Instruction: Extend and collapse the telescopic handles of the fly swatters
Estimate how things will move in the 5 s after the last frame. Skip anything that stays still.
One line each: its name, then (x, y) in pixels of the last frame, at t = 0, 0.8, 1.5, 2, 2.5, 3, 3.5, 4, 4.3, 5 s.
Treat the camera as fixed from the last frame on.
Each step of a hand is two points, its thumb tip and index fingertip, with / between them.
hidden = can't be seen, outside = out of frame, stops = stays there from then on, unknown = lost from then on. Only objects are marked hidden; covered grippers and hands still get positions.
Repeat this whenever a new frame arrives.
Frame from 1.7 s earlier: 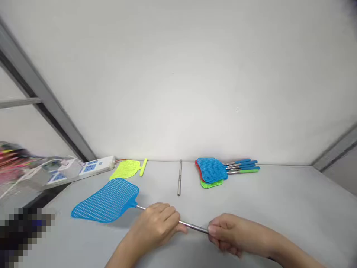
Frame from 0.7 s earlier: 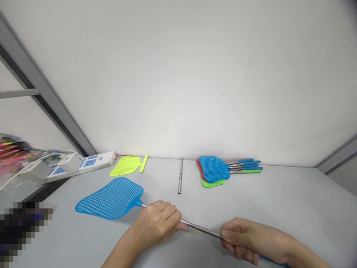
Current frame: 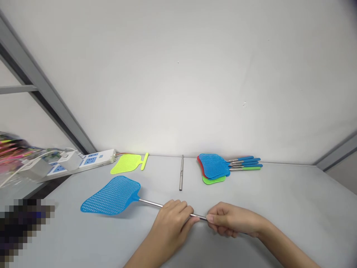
blue telescopic fly swatter: (115, 196) (126, 181) (115, 196) (115, 199) (115, 201) (113, 201) (125, 195) (125, 185) (122, 185) (123, 183)
left hand: (195, 218)/(190, 223) (184, 202)/(190, 200) (208, 238)/(220, 236) (210, 239)/(222, 236) (211, 246)/(225, 233) (205, 232)/(219, 228) (200, 219)/(197, 222) (197, 213)/(189, 216) (196, 216)/(184, 215) (193, 213)/(180, 212)
right hand: (206, 216)/(217, 232) (211, 208)/(220, 224) (205, 218)/(217, 233) (207, 220)/(218, 234) (218, 229)/(219, 236) (210, 224)/(217, 238) (208, 216)/(218, 233) (206, 214)/(218, 226) (204, 213)/(217, 228) (207, 213)/(220, 227)

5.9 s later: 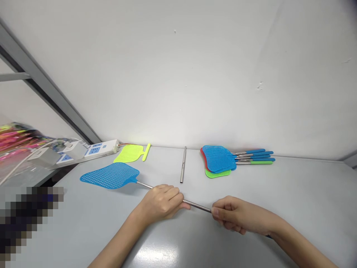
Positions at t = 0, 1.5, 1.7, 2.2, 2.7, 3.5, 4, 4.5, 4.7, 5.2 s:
blue telescopic fly swatter: (115, 176) (120, 179) (121, 179) (121, 180) (122, 180) (123, 180) (124, 183) (125, 186) stops
left hand: (188, 205)/(174, 204) (184, 200)/(184, 200) (185, 199)/(184, 199) (184, 199)/(186, 199) (183, 197)/(188, 195) (186, 200)/(185, 199) (187, 200)/(185, 201) (190, 203)/(186, 206) (190, 205)/(187, 207) (190, 203)/(189, 208)

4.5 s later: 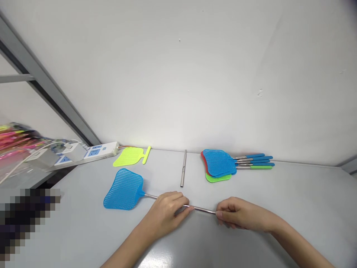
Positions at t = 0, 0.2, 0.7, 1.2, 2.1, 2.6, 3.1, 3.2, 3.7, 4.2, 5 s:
blue telescopic fly swatter: (126, 189) (126, 190) (124, 191) (126, 188) (121, 194) (124, 195) (125, 195) (124, 195) (123, 196) (123, 196) (122, 199)
left hand: (191, 208)/(187, 210) (192, 209)/(188, 212) (191, 208)/(190, 213) (189, 205)/(191, 209) (198, 232)/(205, 216) (199, 228)/(198, 219) (202, 221)/(202, 221) (203, 222)/(201, 221) (205, 225)/(197, 224) (206, 223)/(195, 225) (205, 223)/(200, 229)
right hand: (217, 214)/(223, 227) (216, 215)/(222, 228) (215, 215)/(221, 229) (216, 213)/(222, 227) (213, 217)/(221, 233) (212, 219)/(219, 236) (211, 219)/(218, 237) (211, 219)/(218, 236) (212, 222)/(216, 238) (212, 222)/(213, 235) (212, 219)/(212, 234)

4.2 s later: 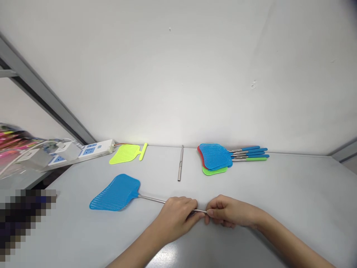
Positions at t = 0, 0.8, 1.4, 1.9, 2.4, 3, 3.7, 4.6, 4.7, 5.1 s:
blue telescopic fly swatter: (119, 192) (118, 196) (117, 205) (109, 229) (105, 224) (118, 214) (121, 212) (118, 209) (118, 210) (117, 206)
left hand: (202, 214)/(192, 216) (202, 214)/(197, 220) (202, 216)/(195, 222) (214, 220)/(207, 230) (229, 230)/(222, 239) (218, 214)/(215, 226) (220, 212)/(213, 218) (212, 211)/(206, 216) (211, 211)/(205, 215) (210, 207)/(202, 211)
right hand: (208, 212)/(209, 225) (208, 210)/(208, 224) (209, 211)/(212, 227) (222, 219)/(222, 231) (226, 228)/(223, 236) (218, 206)/(227, 218) (230, 205)/(234, 217) (233, 201)/(239, 213) (233, 200)/(239, 213) (234, 198)/(242, 210)

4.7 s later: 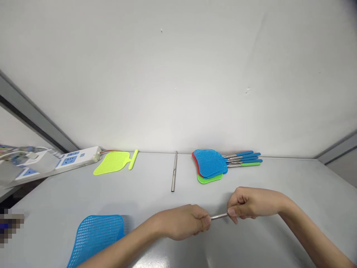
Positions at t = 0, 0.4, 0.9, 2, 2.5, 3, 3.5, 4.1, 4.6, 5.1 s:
blue telescopic fly swatter: (99, 237) (98, 231) (100, 220) (99, 209) (98, 202) (98, 199) (97, 197) (88, 195) (85, 194) (86, 192)
left hand: (207, 227)/(200, 233) (206, 223)/(198, 229) (206, 213)/(191, 220) (198, 206)/(180, 211) (194, 201)/(177, 207) (192, 200)/(188, 214) (197, 192)/(187, 208) (202, 194)/(192, 209) (203, 193)/(195, 209) (211, 204)/(196, 216)
right hand: (230, 213)/(236, 227) (231, 210)/(239, 223) (231, 207)/(240, 220) (233, 204)/(242, 215) (229, 201)/(237, 211) (225, 203)/(234, 212) (219, 206)/(230, 217) (215, 207)/(223, 223) stops

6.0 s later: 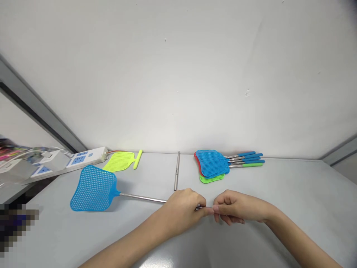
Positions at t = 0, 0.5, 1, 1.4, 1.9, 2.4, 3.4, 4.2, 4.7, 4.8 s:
blue telescopic fly swatter: (97, 190) (97, 195) (98, 201) (99, 203) (100, 200) (109, 200) (111, 197) (109, 195) (108, 198) (108, 198)
left hand: (217, 208)/(198, 220) (213, 210)/(204, 222) (211, 214)/(209, 225) (211, 214)/(210, 226) (207, 211)/(205, 222) (209, 208)/(202, 212) (210, 206)/(204, 210) (210, 203)/(200, 211) (213, 209)/(202, 210) (212, 208)/(202, 210)
right hand: (214, 209)/(220, 224) (213, 211)/(219, 226) (213, 214)/(217, 228) (213, 216)/(217, 230) (217, 213)/(218, 224) (216, 206)/(220, 218) (213, 203)/(229, 214) (214, 202)/(228, 214) (215, 204)/(221, 218) (215, 204)/(221, 218)

